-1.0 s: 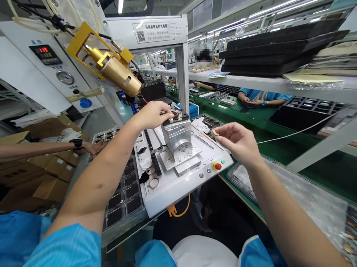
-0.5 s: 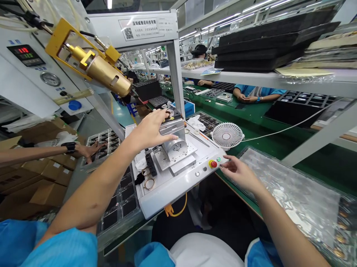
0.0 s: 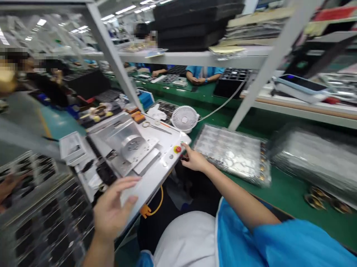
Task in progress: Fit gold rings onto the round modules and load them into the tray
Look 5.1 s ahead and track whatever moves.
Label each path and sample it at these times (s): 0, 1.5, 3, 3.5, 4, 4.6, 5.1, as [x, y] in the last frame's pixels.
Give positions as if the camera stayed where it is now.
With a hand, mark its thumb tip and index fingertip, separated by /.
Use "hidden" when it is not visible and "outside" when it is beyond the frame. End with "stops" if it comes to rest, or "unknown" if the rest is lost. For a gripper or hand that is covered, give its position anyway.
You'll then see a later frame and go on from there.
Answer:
gold ring: hidden [180, 199] [193, 197] [197, 196] [192, 194] [170, 213] [168, 212]
round black module: hidden hidden [202, 149] [202, 149] [202, 149] [195, 152] [189, 162]
clear tray with white liner: [233, 153] [229, 150] hidden hidden outside outside hidden
left hand: [139, 191]/[138, 182] [183, 201]/[180, 188] [197, 198]/[193, 187] [202, 200]/[195, 187] [196, 196]/[190, 185] [174, 219]/[169, 205] [170, 225]/[170, 199]
right hand: [183, 162]/[181, 144] [267, 160]/[270, 161] unknown

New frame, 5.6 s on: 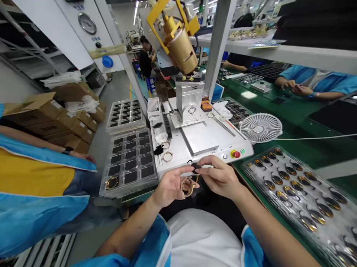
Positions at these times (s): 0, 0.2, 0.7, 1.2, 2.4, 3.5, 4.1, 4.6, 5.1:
gold ring: [187, 186] [190, 186] [202, 191] [195, 191] [189, 185] [211, 198] [206, 194] [202, 180] [202, 184]
round black module: [195, 166] [199, 165] [212, 163] [210, 168] [189, 169] [216, 163] [218, 170] [214, 180] [209, 184]
left hand: [184, 198]/[193, 169] [189, 199]/[195, 167] [201, 209]/[203, 166] [195, 208]/[202, 169] [187, 194]/[191, 170] [214, 209]/[214, 173] [206, 206]/[215, 179] [203, 191]/[200, 172] [204, 197]/[197, 175]
right hand: [205, 172]/[196, 173] [205, 167]/[201, 158] [210, 165]/[212, 167] [211, 169]/[202, 163] [221, 152]/[224, 158] [213, 163]/[207, 162] [215, 172]/[213, 173] [207, 181]/[213, 184] [202, 184]/[210, 182]

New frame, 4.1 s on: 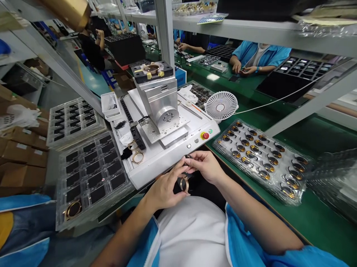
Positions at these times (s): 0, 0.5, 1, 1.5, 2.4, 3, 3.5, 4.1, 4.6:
gold ring: [183, 185] [174, 173] [174, 177] [174, 178] [163, 169] [171, 170] [171, 169] [237, 168] hidden
round black module: [187, 159] [180, 172] [175, 177] [174, 178] [163, 169] [171, 170] [171, 169] [237, 168] hidden
left hand: [185, 195]/[188, 168] [177, 184]/[171, 166] [180, 189]/[169, 170] [180, 191]/[168, 170] [166, 174]/[162, 161] [178, 179]/[160, 156] [178, 178]/[162, 157] [190, 185]/[181, 166] [131, 180]/[129, 177]
right hand: [185, 161]/[185, 162] [177, 174]/[186, 173] [174, 178]/[182, 173] [172, 179]/[182, 172] [177, 135]/[187, 139] [177, 142]/[187, 148] [169, 170]/[178, 172] [219, 171]/[222, 172] unknown

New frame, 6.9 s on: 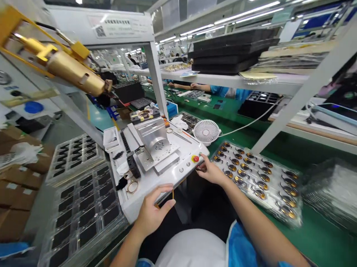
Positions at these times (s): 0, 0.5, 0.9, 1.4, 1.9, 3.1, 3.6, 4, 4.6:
gold ring: [200, 168] [187, 203] [184, 205] [186, 207] [179, 218] [184, 218] [182, 214] [170, 204] [172, 206]
round black module: hidden [216, 163] [215, 162] [199, 177] [178, 192] [177, 186] [180, 188] [177, 200] [172, 203]
left hand: [172, 200]/[172, 191] [187, 207]/[185, 195] [185, 211]/[181, 199] [187, 218]/[186, 193] [177, 229]/[177, 192] [190, 231]/[181, 196] [186, 227]/[185, 200] [172, 215]/[168, 195] [175, 219]/[166, 199]
right hand: [198, 172]/[197, 155] [187, 214]/[187, 189] [211, 157]/[214, 156] [201, 172]/[197, 171] [184, 192]/[183, 197] [178, 187]/[178, 188] [178, 194]/[181, 192] [175, 201]/[183, 201] [171, 209]/[176, 197]

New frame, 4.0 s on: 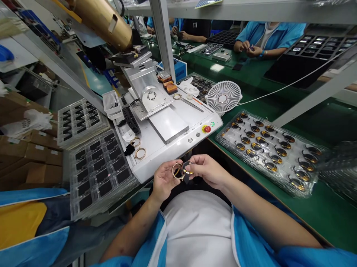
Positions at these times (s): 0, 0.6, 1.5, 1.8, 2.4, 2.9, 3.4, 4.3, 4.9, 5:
gold ring: [178, 171] [180, 173] [180, 175] [175, 169] [169, 165] stops
round black module: [187, 169] [182, 172] [181, 173] [175, 168] [165, 166] stops
left hand: [180, 181]/[176, 163] [183, 184]/[174, 166] [183, 185]/[174, 169] [177, 176]/[170, 163] [177, 172]/[156, 151] [177, 170]/[157, 151] [176, 170]/[156, 152] [176, 170]/[157, 153] [178, 172]/[158, 153] [180, 173]/[160, 153]
right hand: [184, 169]/[191, 169] [179, 176]/[185, 165] [174, 178]/[185, 174] [170, 171]/[181, 168] [177, 138]/[186, 141] [169, 169]/[178, 169] [169, 170]/[178, 169] [170, 170]/[178, 170] [170, 168]/[177, 165] [171, 167]/[177, 166]

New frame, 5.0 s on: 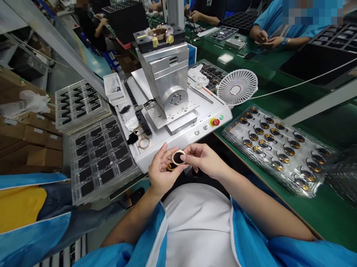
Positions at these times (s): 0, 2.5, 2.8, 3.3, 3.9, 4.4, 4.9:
gold ring: [160, 32] [160, 32] [160, 32] [160, 32] [156, 31] outside [224, 118]
gold ring: hidden hidden hidden [116, 131] [99, 102] [146, 31] [157, 26]
clear tray with dark pockets: [101, 159] [65, 105] [64, 106] [57, 98] stops
left hand: [187, 165]/[167, 143] [108, 115]/[96, 106] [106, 112]/[96, 106] [118, 130]/[116, 127] [98, 111]/[103, 115] [145, 33]/[150, 43] [169, 73]/[164, 45]

